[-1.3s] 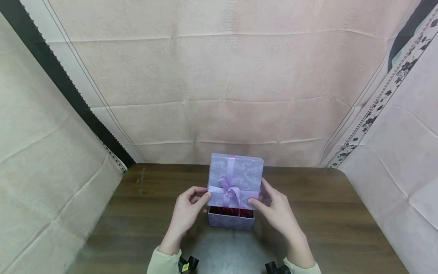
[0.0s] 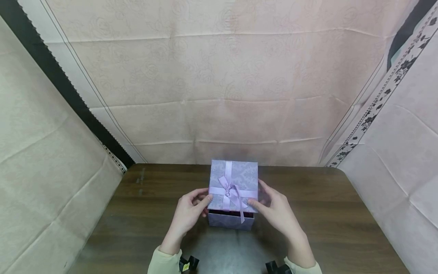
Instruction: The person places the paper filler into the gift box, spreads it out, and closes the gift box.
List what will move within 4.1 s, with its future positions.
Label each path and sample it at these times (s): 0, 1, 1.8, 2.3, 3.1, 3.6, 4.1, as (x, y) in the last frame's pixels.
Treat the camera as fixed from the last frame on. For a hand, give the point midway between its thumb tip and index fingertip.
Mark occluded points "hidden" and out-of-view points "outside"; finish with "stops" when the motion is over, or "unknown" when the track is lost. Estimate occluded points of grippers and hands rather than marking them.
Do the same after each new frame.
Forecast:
purple gift box lid with ribbon bow: (234, 186) (233, 191) (232, 194) (232, 196) (232, 197) (233, 196) (236, 193)
left hand: (211, 194) (212, 199) (212, 200) (212, 198) (213, 200) (215, 202) (217, 199)
right hand: (251, 189) (249, 195) (249, 196) (249, 198) (248, 204) (250, 202) (252, 199)

